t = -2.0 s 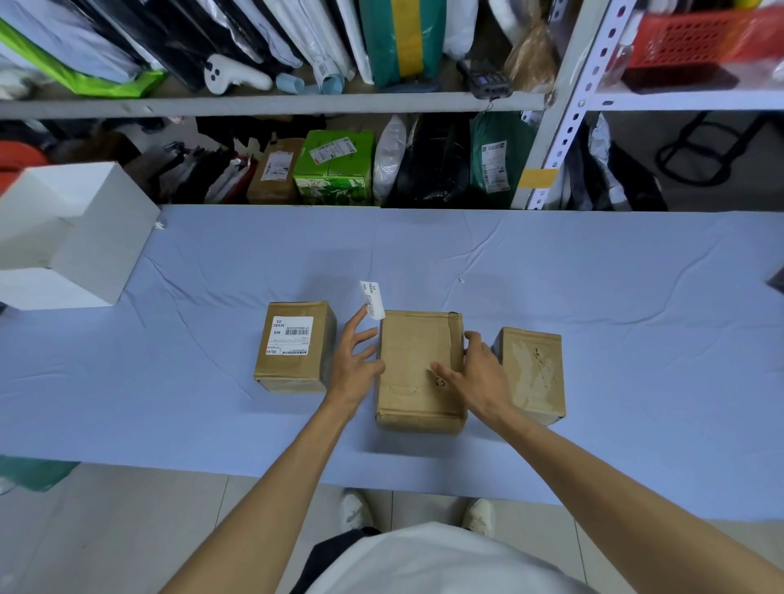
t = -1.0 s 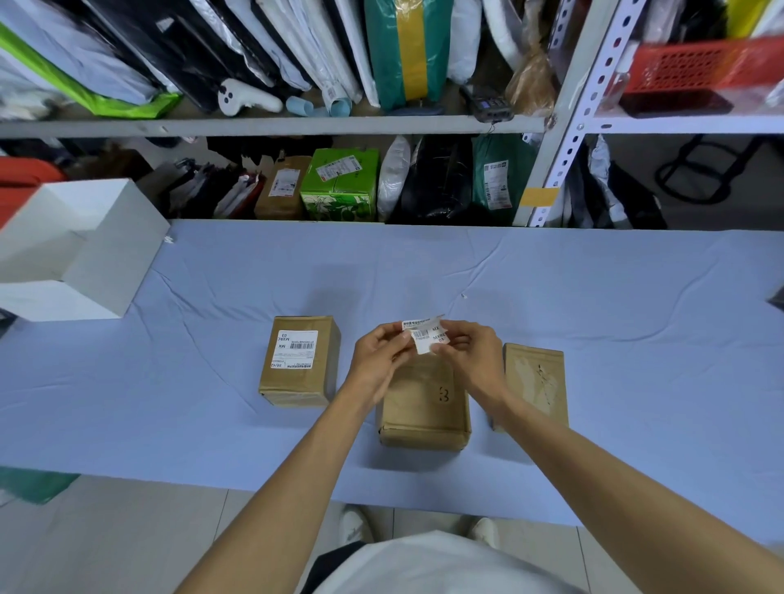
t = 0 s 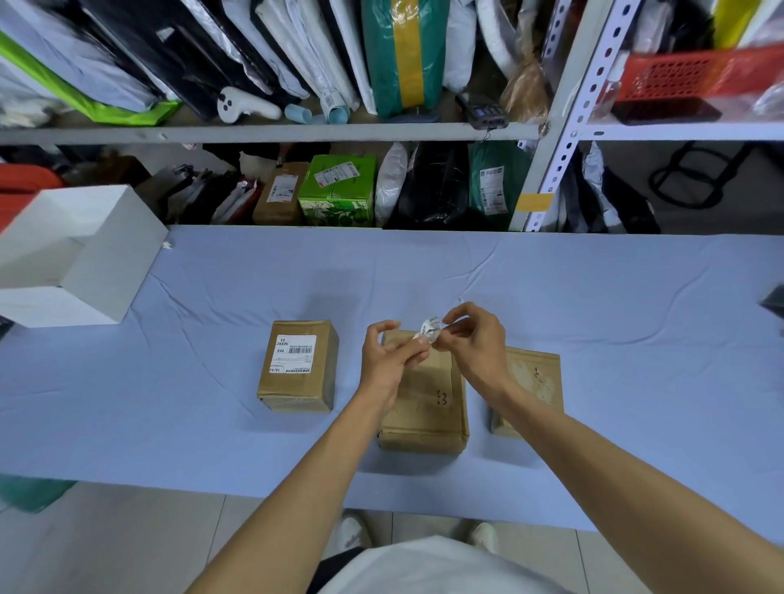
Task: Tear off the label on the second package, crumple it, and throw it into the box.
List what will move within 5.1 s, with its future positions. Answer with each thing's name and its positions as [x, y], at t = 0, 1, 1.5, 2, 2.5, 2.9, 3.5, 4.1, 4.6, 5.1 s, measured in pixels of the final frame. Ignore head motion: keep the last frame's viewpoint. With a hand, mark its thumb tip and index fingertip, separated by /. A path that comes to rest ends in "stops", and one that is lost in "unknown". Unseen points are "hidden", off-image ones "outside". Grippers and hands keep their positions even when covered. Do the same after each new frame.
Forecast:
white shipping label: [430, 329] [433, 324] [427, 328] [433, 322] [423, 322] [429, 321] [428, 319] [415, 334] [307, 352] [103, 370]
left hand: [426, 338]/[408, 323] [429, 319]/[432, 321] [420, 328]/[421, 318] [429, 319]/[426, 318] [422, 318]/[423, 316] [428, 315]/[424, 316] [430, 316]/[419, 314] [415, 334]/[409, 332] [312, 353]/[305, 346] [95, 375]/[90, 353]
right hand: [436, 336]/[446, 327] [438, 326]/[440, 324] [429, 328]/[437, 326] [435, 316]/[436, 316] [430, 318]/[423, 320] [430, 315]/[428, 321] [434, 321]/[426, 321] [418, 338]/[418, 333] [314, 354]/[311, 348] [106, 375]/[106, 364]

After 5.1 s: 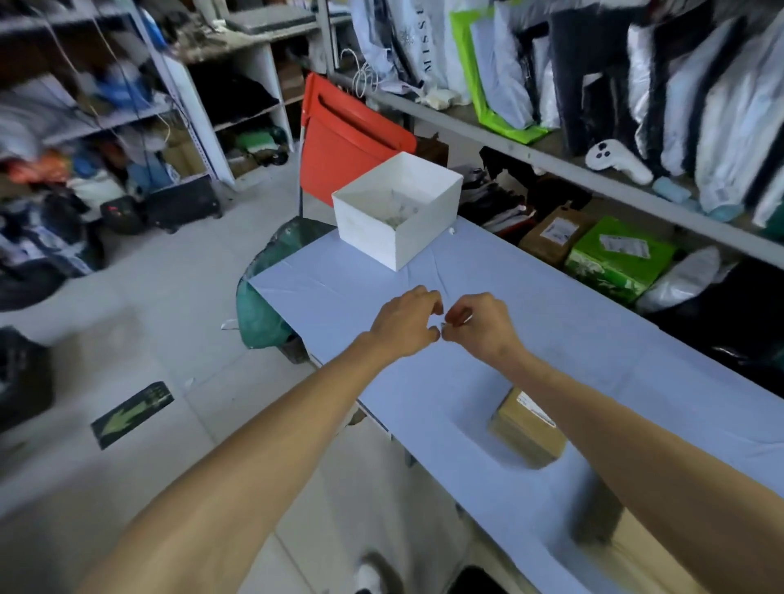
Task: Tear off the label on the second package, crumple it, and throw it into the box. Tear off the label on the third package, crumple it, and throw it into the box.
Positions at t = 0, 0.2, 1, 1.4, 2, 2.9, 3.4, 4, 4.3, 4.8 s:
white shipping label: [442, 326] [429, 289] hidden hidden hidden hidden hidden hidden hidden hidden
left hand: [438, 327]/[438, 308] [407, 285]/[407, 273] [366, 189]/[366, 186] [362, 177]/[364, 174] [402, 194]/[405, 190] [592, 345]/[597, 337] [553, 369]/[561, 357] [521, 416]/[526, 374] [523, 417]/[528, 374] [521, 425]/[527, 381]
right hand: [442, 331]/[446, 323] [425, 298]/[426, 290] [404, 182]/[394, 170] [389, 183]/[390, 171] [430, 199]/[433, 184] [644, 377]/[660, 353] [600, 396]/[617, 370] [539, 441]/[585, 406] [537, 444]/[587, 406] [531, 454]/[579, 418]

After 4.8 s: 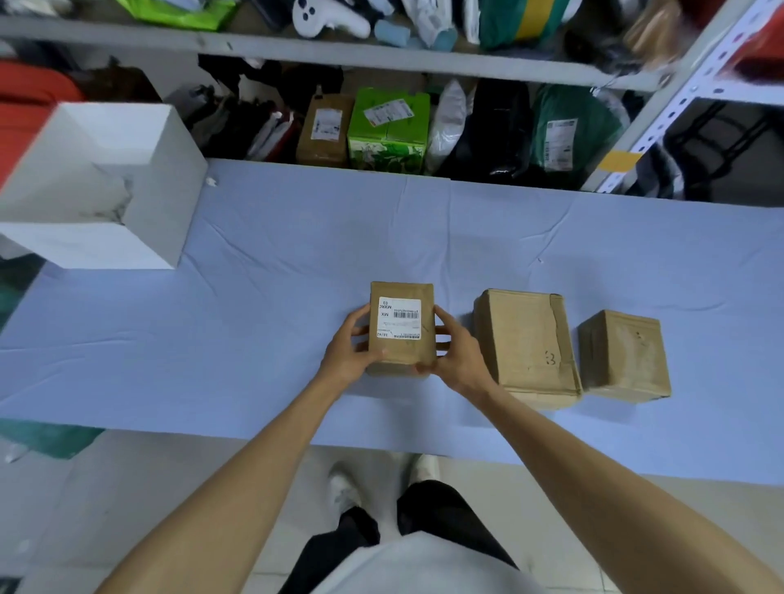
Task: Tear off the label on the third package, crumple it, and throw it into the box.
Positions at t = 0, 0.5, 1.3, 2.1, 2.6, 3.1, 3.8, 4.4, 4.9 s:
left hand: [390, 351]/[373, 306] [386, 352]/[370, 307] [385, 348]/[374, 296] [388, 347]/[365, 295] [385, 344]/[366, 308] [379, 298]/[381, 298] [379, 346]/[368, 304] [384, 302]/[385, 293] [381, 294]/[383, 298]

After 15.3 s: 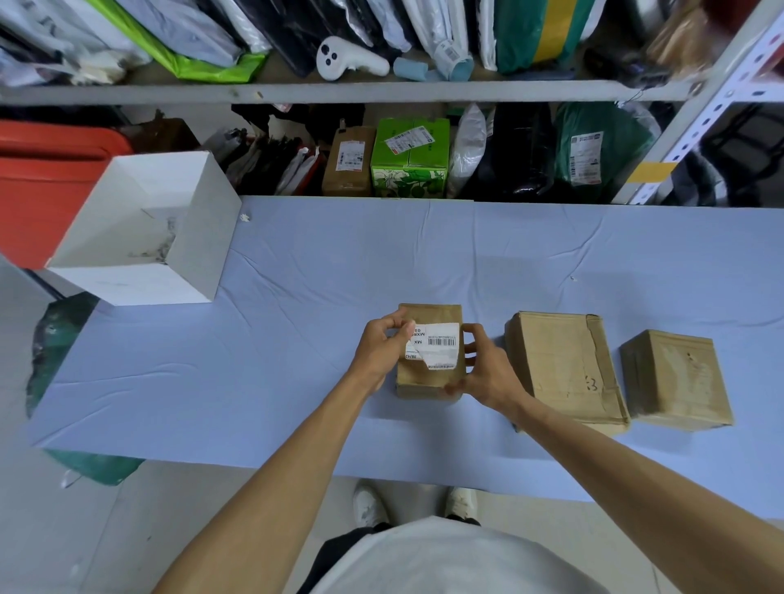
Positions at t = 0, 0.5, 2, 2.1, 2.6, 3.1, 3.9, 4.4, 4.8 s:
white shipping label with barcode: [432, 345] [419, 338] [386, 349] [386, 349] [387, 350] [386, 349] [387, 349] [385, 350] [384, 341]
left hand: [413, 321]/[420, 327] [413, 329]/[401, 320] [410, 369]/[405, 338] [409, 370]/[405, 341] [410, 361]/[406, 343] [411, 360]/[406, 339] [412, 361]/[406, 338] [407, 355]/[398, 350] [400, 335]/[402, 335]

